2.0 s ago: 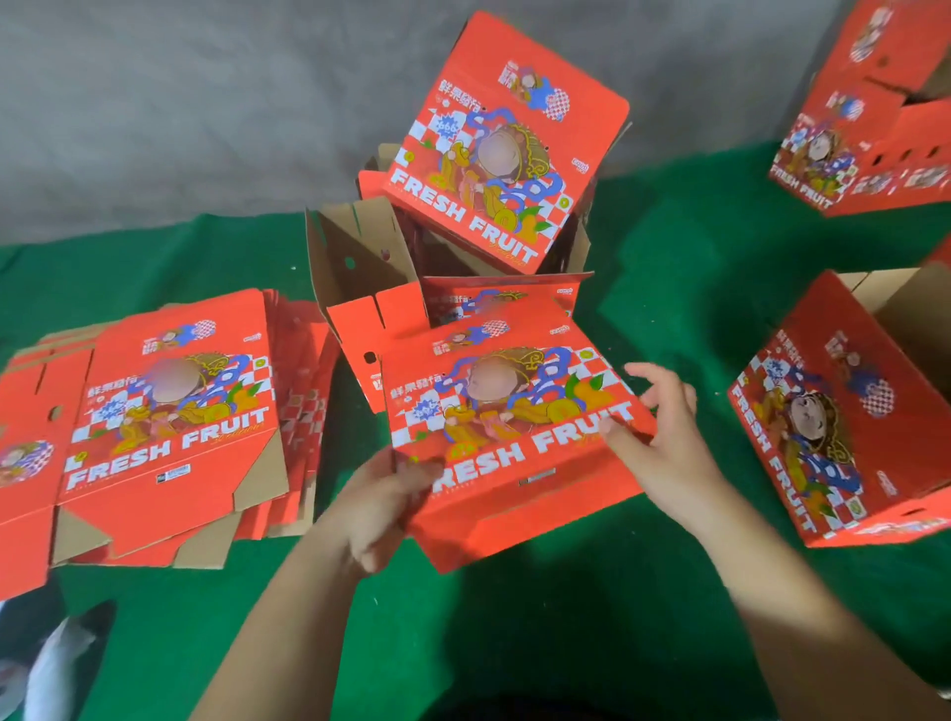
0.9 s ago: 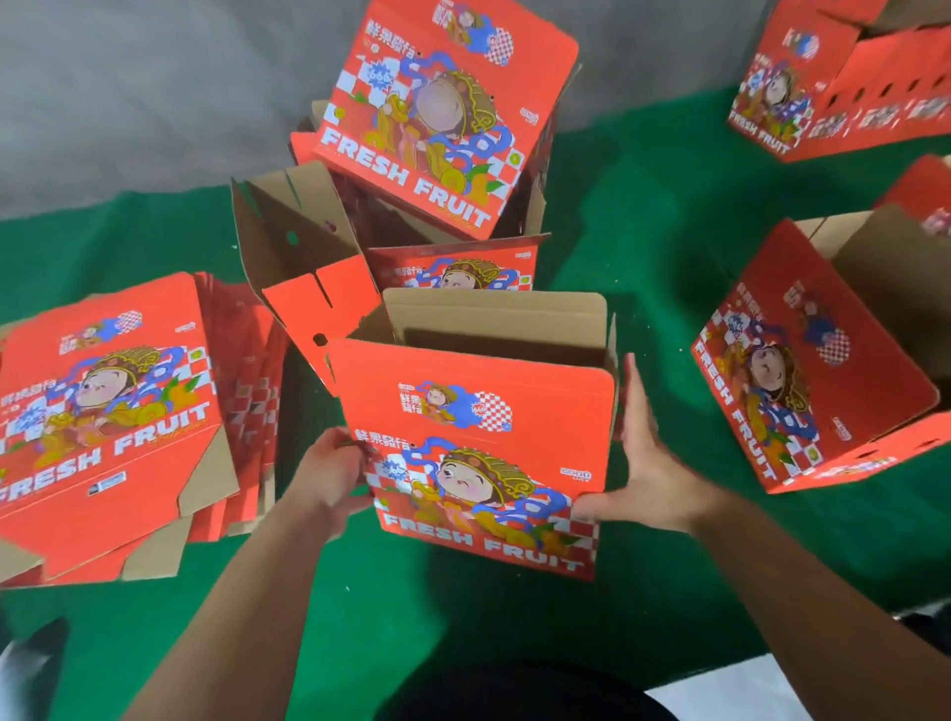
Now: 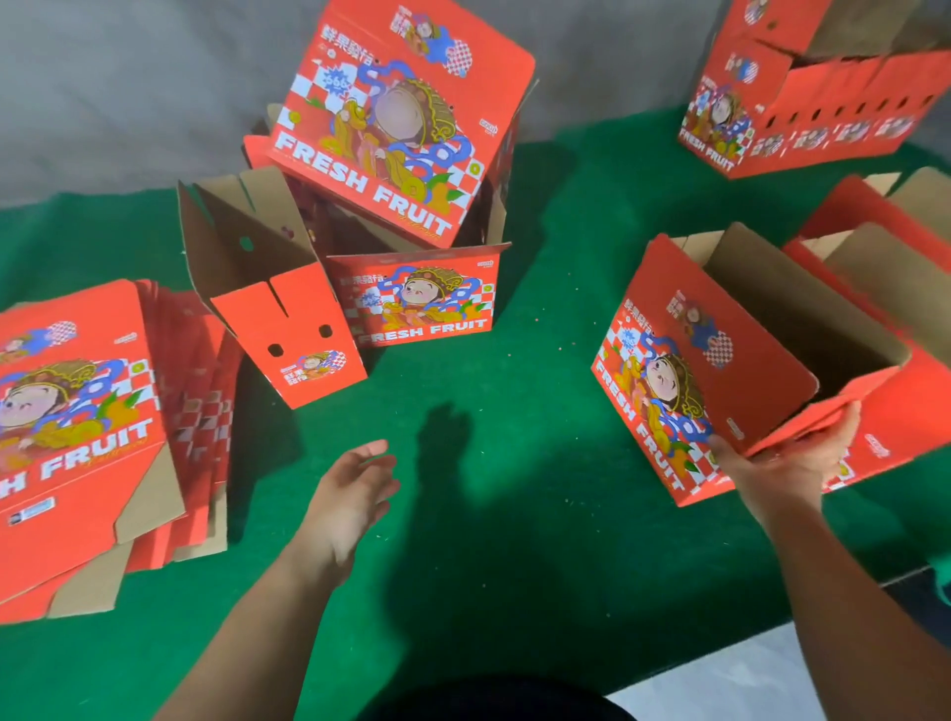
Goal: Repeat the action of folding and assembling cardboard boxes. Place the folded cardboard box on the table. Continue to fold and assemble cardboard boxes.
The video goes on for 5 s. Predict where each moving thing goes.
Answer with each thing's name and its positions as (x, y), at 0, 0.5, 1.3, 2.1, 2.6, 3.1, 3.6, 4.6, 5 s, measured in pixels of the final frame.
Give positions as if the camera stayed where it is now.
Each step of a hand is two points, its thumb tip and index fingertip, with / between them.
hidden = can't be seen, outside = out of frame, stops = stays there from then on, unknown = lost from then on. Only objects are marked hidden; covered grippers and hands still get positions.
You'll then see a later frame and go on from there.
red Fresh Fruit cardboard box: (736, 364) (790, 353) (801, 352) stops
red Fresh Fruit cardboard box: (71, 431) (71, 431) (71, 431) outside (70, 478) (301, 368) (465, 359) (565, 432) (443, 535)
left hand: (392, 465)/(391, 449) (401, 491)/(410, 476) (407, 452)/(417, 433) (260, 499)/(196, 438) (305, 460)/(301, 421) (162, 507)/(155, 501) (308, 408)/(294, 385) (254, 401)/(334, 444) (188, 415)/(265, 395)
right hand: (700, 450)/(841, 400) (726, 439)/(870, 403) (499, 417)/(573, 385) (334, 425)/(381, 362) (270, 387)/(264, 395) (471, 361)/(456, 336) (610, 356)/(619, 335) (827, 353)/(816, 394) (628, 336)/(619, 375)

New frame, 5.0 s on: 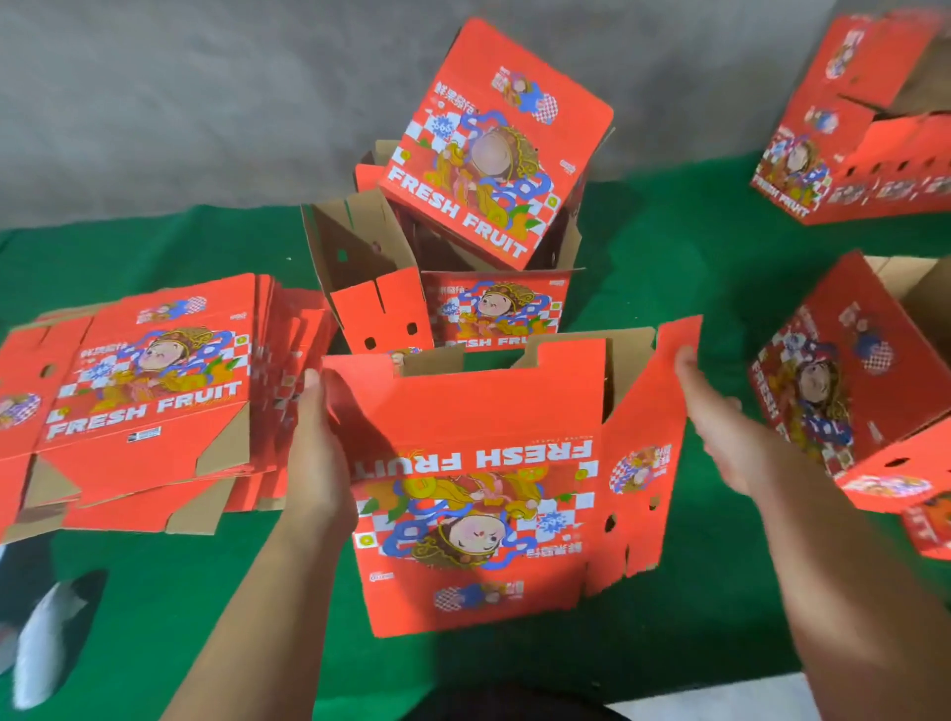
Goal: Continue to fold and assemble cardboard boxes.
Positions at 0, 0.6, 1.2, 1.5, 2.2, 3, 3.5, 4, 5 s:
red Fresh Fruit cardboard box: (505, 483) (520, 411) (519, 420) (525, 413) (498, 403) (487, 431) (497, 443) (512, 409) (584, 386)
left hand: (318, 365)/(366, 364) (416, 396)/(433, 379) (444, 392)/(391, 343) (449, 404)/(393, 341) (386, 411)/(388, 388) (443, 353)/(444, 332) (472, 415)/(411, 368) (438, 404)/(445, 391) (463, 370)/(466, 355)
right hand: (680, 348)/(670, 390) (586, 347)/(625, 309) (603, 330)/(599, 323) (581, 446)/(610, 310) (594, 398)/(591, 328) (585, 365)/(567, 361) (534, 412)/(585, 368) (617, 361)/(636, 369) (640, 429)/(653, 402)

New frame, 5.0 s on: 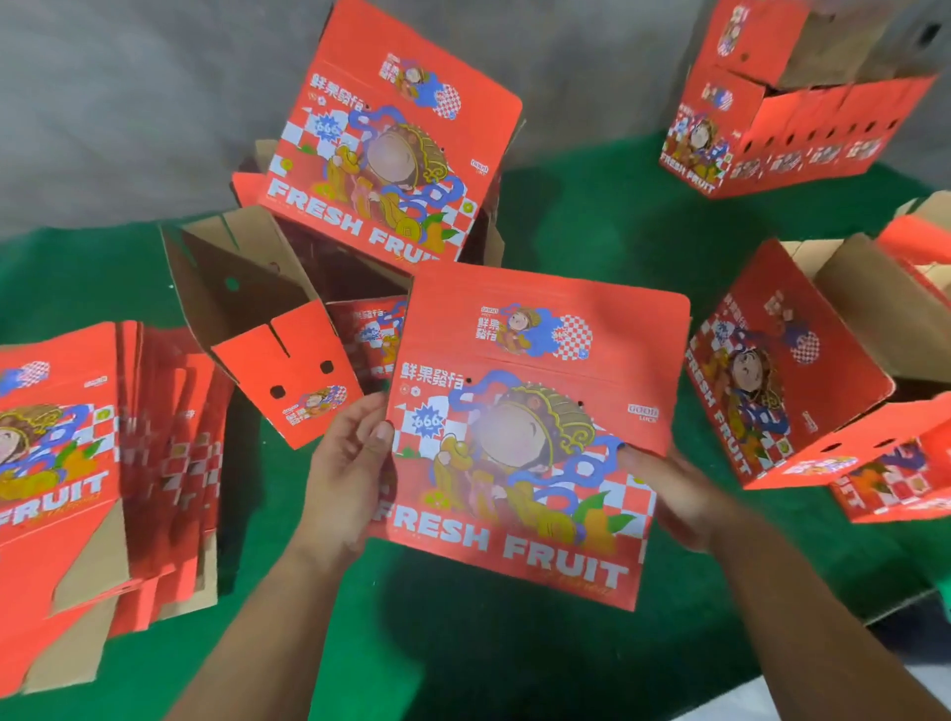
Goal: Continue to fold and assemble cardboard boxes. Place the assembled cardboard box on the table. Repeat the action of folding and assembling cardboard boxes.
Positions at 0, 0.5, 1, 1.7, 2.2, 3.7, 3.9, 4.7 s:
red Fresh Fruit cardboard box: (528, 431) (649, 320) (640, 224) (649, 243) stops
red Fresh Fruit cardboard box: (52, 476) (52, 476) (52, 476) (52, 476) outside hidden (486, 467) (408, 447)
left hand: (387, 424)/(389, 405) (458, 429)/(465, 402) (435, 430)/(444, 410) (424, 370)/(431, 362) (170, 515)/(85, 485) unknown
right hand: (593, 471)/(600, 422) (643, 365)/(753, 333) (611, 278)/(691, 252) (432, 344)/(472, 291) (193, 460)/(232, 389) unknown

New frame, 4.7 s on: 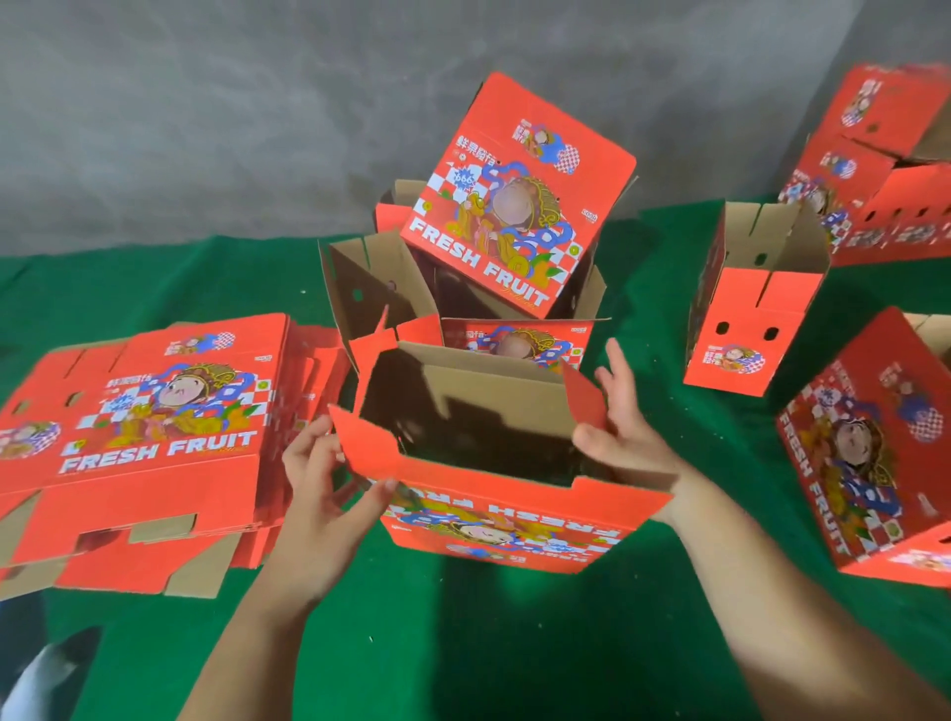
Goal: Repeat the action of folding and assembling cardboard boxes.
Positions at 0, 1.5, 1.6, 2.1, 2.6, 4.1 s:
red Fresh Fruit cardboard box: (498, 453) (489, 447) (491, 446) (497, 459) (503, 479) (489, 503)
left hand: (402, 486)/(386, 457) (439, 436)/(432, 398) (459, 419)/(441, 369) (438, 363)/(430, 389) (467, 417)/(425, 392) (356, 511)/(362, 501)
right hand: (560, 438)/(599, 345) (514, 418)/(534, 336) (536, 417)/(566, 340) (573, 412)/(573, 420) (532, 455)/(576, 402) (573, 605)/(648, 459)

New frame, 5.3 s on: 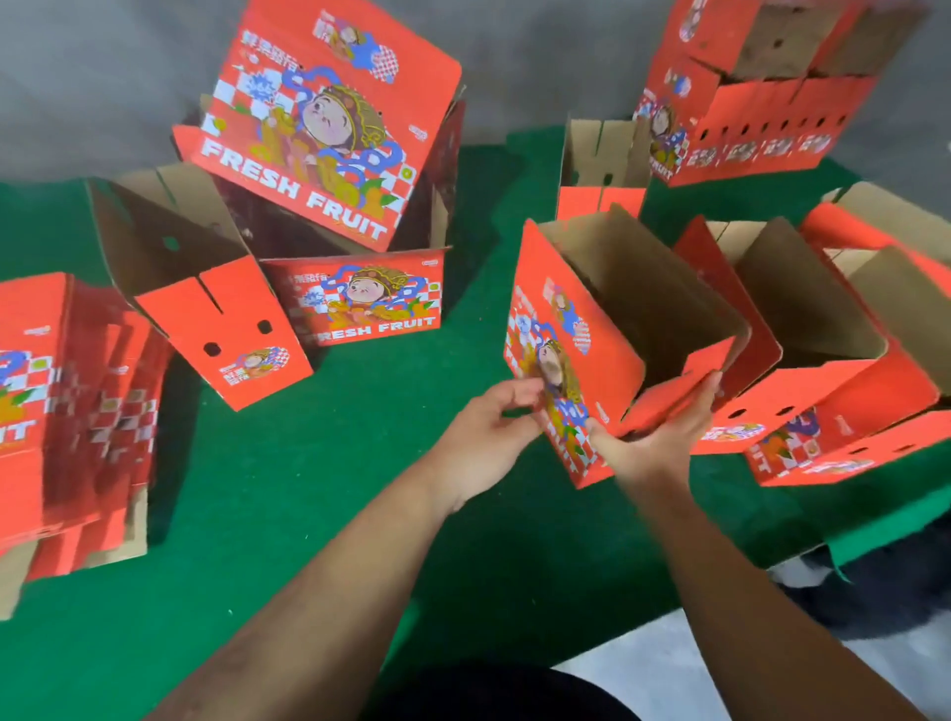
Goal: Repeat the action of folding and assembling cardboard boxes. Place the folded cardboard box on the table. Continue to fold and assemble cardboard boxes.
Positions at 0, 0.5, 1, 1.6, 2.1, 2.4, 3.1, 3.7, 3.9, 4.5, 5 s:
red Fresh Fruit cardboard box: (617, 342) (733, 333) (687, 332) stops
red Fresh Fruit cardboard box: (30, 409) (30, 409) (30, 409) outside outside outside (328, 361) (398, 412) (416, 456) (321, 392) (318, 389)
left hand: (537, 420)/(543, 390) (477, 431)/(486, 408) (368, 403)/(379, 393) (22, 465)/(7, 438) outside outside (176, 428)/(176, 349) (333, 434)/(290, 339) (347, 425)/(288, 347) (254, 373)/(238, 402) (404, 439)/(324, 377)
right hand: (586, 424)/(710, 376) (678, 384)/(801, 380) (364, 385)/(455, 345) (11, 442)/(64, 393) (92, 378)/(85, 371) (309, 373)/(301, 343) (593, 380)/(580, 374) (543, 359)/(541, 347) (553, 333)/(544, 332) (524, 350)/(532, 327) (392, 354)/(498, 315)

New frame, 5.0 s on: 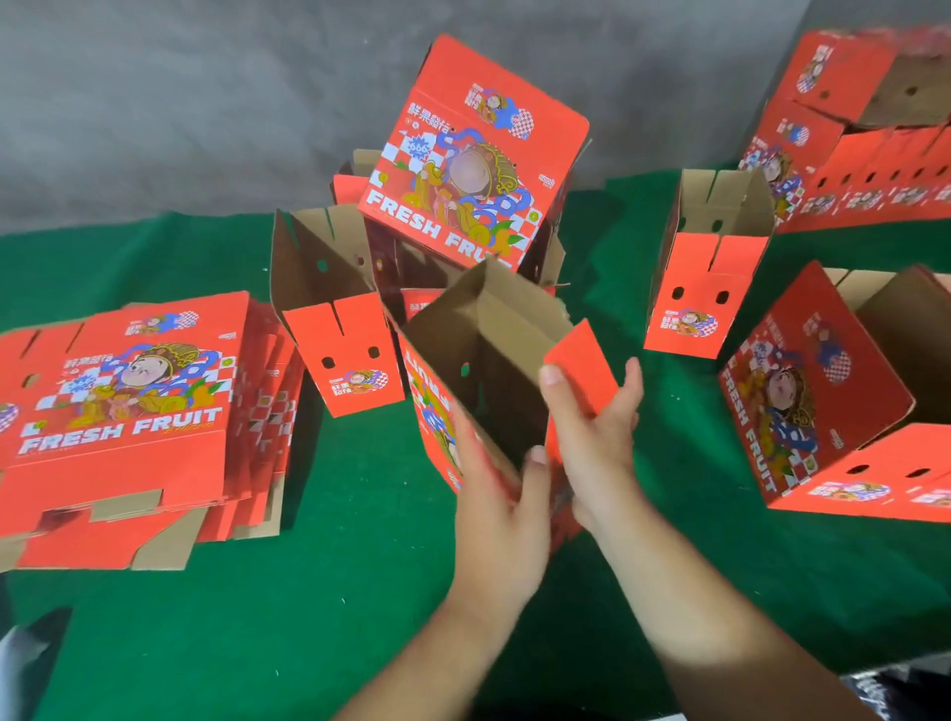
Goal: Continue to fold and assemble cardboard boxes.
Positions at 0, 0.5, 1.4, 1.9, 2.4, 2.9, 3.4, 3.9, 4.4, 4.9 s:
red Fresh Fruit cardboard box: (498, 401) (480, 453) (463, 430) (453, 414) (455, 412) (466, 405) (472, 404) (472, 407) (460, 405) (472, 422)
left hand: (546, 456)/(473, 393) (389, 394)/(381, 360) (355, 408)/(380, 420) (347, 405)/(374, 412) (369, 418)/(391, 374) (338, 341)/(375, 374) (365, 370)/(341, 328) (407, 382)/(412, 352) (452, 330)/(446, 320) (440, 359)/(424, 304)
right hand: (535, 379)/(626, 351) (584, 375)/(586, 345) (642, 397)/(629, 351) (623, 377)/(588, 338) (575, 401)/(570, 333) (600, 360)/(593, 393) (583, 393)/(634, 319) (603, 416)/(592, 349) (593, 418)/(575, 363) (554, 372)/(582, 331)

